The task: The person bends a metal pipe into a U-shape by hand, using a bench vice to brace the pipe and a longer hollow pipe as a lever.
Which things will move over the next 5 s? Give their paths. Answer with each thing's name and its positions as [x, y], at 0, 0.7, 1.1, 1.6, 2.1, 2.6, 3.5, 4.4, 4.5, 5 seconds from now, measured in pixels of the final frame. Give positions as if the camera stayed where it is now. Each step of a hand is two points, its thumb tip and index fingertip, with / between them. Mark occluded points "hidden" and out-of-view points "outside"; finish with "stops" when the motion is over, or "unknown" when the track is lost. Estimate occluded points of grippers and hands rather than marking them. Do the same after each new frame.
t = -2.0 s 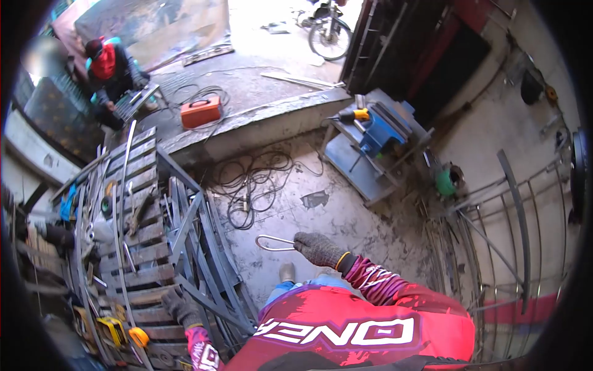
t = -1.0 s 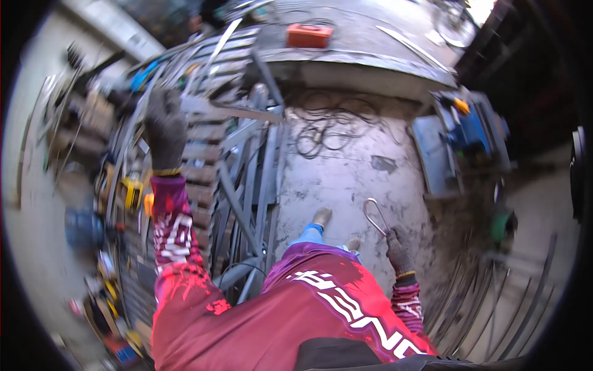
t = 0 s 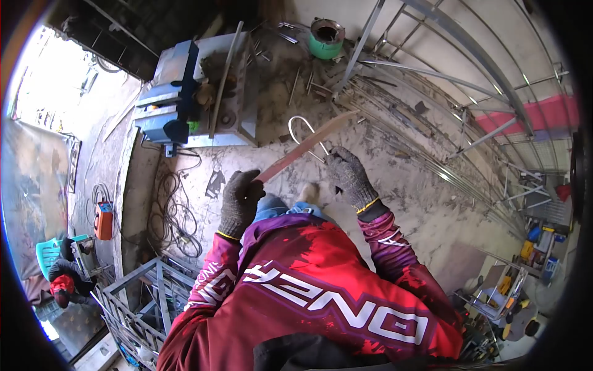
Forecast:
U-shaped bent metal rod: [306, 136] [333, 45] [334, 34] [356, 55] [342, 66] [345, 63] [317, 20] [198, 148] [203, 137] [197, 111]
flat pointed metal strip: [306, 146] [330, 58] [340, 41] [313, 31] [322, 35] hidden hidden hidden hidden hidden
left hand: [261, 185]/[259, 173] [293, 73]/[293, 69] [306, 54]/[304, 55] [303, 39]/[304, 42] [319, 39]/[320, 42] [324, 51]/[323, 52] [334, 20]/[344, 23] [175, 152]/[180, 150] [167, 151]/[172, 149] [172, 176]/[175, 177]
right hand: [326, 165]/[326, 165] [348, 56]/[347, 58] [350, 44]/[351, 45] [369, 61]/[369, 64] [349, 66]/[351, 70] [352, 63]/[353, 63] [337, 39]/[339, 41] [222, 136]/[225, 136] [220, 130]/[223, 130] [215, 102]/[217, 104]

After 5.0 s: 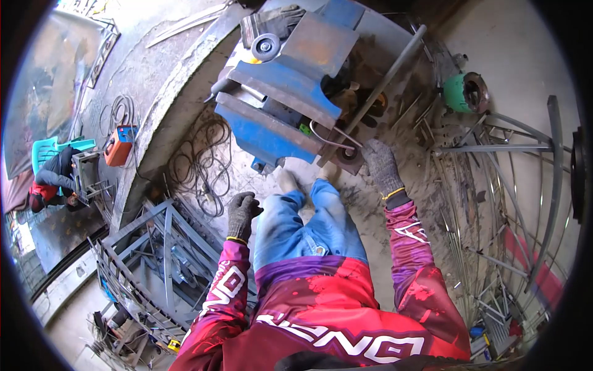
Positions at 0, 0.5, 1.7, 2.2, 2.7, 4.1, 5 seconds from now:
U-shaped bent metal rod: [332, 137] [289, 120] [275, 112] [285, 120] [276, 115] stops
steel vice handle bar: hidden hidden hidden hidden [221, 134] [225, 119] [269, 173]
left hand: [251, 196]/[253, 194] [268, 154]/[270, 150] [256, 146]/[256, 140] [248, 148]/[248, 140] [181, 123]/[190, 124] [236, 174]/[239, 194] [322, 227]/[313, 222]
right hand: [366, 150]/[364, 149] [334, 147]/[335, 136] [334, 151]/[333, 140] [337, 166]/[340, 159] [327, 158]/[328, 149] [328, 145]/[329, 136] [337, 154]/[334, 137]

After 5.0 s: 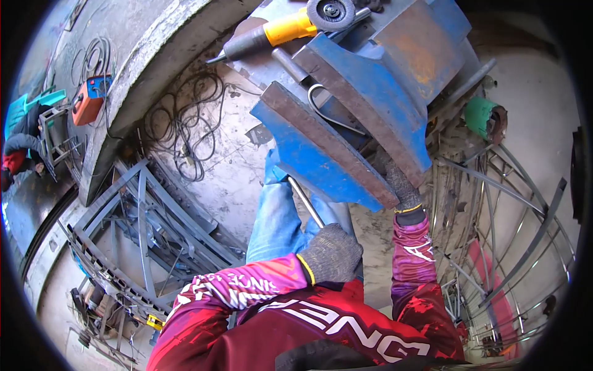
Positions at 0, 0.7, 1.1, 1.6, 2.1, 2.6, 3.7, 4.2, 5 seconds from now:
long hollow steel pipe: [456, 96] [456, 96] [456, 96] [456, 96] [456, 96] [456, 96] [456, 96] [456, 96] [456, 114]
steel vice handle bar: [307, 203] [325, 205] [323, 196] [318, 186] [325, 189] [320, 188] stops
left hand: [355, 267]/[344, 258] [359, 233]/[355, 228] [355, 207]/[358, 195] [354, 198]/[352, 194] [359, 202]/[359, 190] [342, 197]/[340, 189] [359, 209]/[357, 192] [354, 208]/[349, 189] [351, 210]/[349, 203]
right hand: [376, 173]/[377, 153] [375, 174]/[376, 154] [377, 169]/[378, 152] [383, 176]/[383, 161] [354, 204]/[355, 201] [367, 196]/[367, 192] [356, 198]/[356, 191] [357, 198]/[357, 193] [423, 143]/[422, 139]

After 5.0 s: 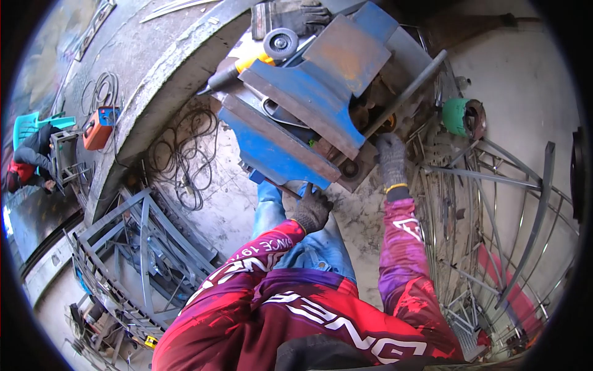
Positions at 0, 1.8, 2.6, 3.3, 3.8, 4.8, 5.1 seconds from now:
long hollow steel pipe: [398, 103] [441, 163] [394, 308] [370, 350] [384, 333] [381, 297] [395, 298]
steel vice handle bar: [293, 194] [292, 193] [283, 180] [272, 164] [266, 166] [241, 203] [256, 215]
left hand: [325, 212]/[324, 207] [289, 210]/[286, 202] [249, 148]/[247, 151] [242, 148]/[236, 139] [213, 127]/[222, 133] [190, 166]/[198, 193] [240, 198]/[236, 207]
right hand: [378, 138]/[378, 136] [413, 166]/[413, 164] [386, 279]/[391, 277] [362, 318]/[364, 322] [379, 313]/[385, 317] [375, 277]/[379, 279] [385, 271]/[385, 273]

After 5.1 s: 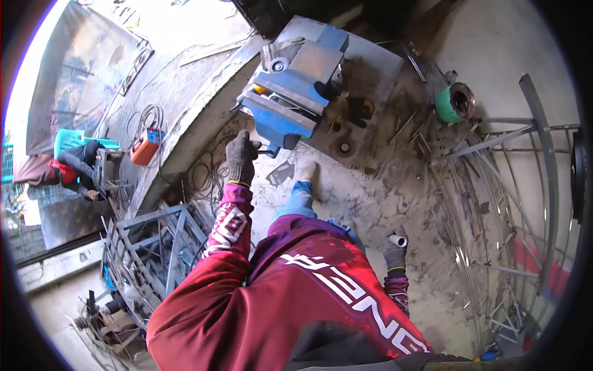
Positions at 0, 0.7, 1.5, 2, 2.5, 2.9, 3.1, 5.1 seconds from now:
long hollow steel pipe: [397, 240] [405, 307] [111, 160] [120, 167] [141, 183] [162, 198] [144, 170] [311, 249]
steel vice handle bar: [262, 151] [254, 151] hidden hidden hidden hidden hidden [257, 138]
left hand: [251, 134]/[249, 144] [259, 159]/[255, 140] [257, 170]/[260, 143] [253, 172]/[256, 143] unknown

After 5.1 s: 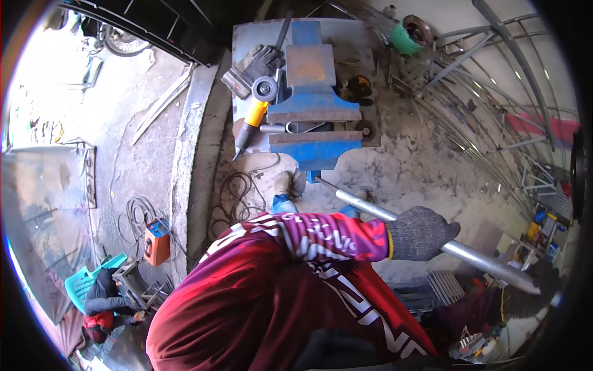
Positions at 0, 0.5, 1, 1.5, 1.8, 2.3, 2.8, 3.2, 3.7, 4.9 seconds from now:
long hollow steel pipe: [445, 244] [424, 185] [409, 174] [380, 169] [389, 177] [370, 167] [399, 171] [383, 173] [387, 177] [443, 219]
steel vice handle bar: [330, 185] [334, 179] [336, 177] [310, 177] [319, 176] [303, 179] [328, 175] [312, 179] [328, 175] [331, 173]
left hand: [434, 248]/[442, 232] [438, 187]/[437, 180] [410, 177]/[410, 170] [385, 173]/[384, 167] [380, 182]/[378, 173] [364, 163]/[358, 170] [381, 180]/[380, 167] [363, 171]/[361, 170] [360, 172]/[355, 169] [306, 172]/[306, 169]
right hand: [548, 283]/[550, 276] [486, 176]/[487, 175] [454, 164]/[453, 163] [412, 161]/[416, 159] [427, 173]/[434, 177] [394, 154]/[396, 152] [433, 162]/[435, 167] [432, 167]/[425, 168] [429, 175]/[434, 175] [460, 193]/[460, 191]

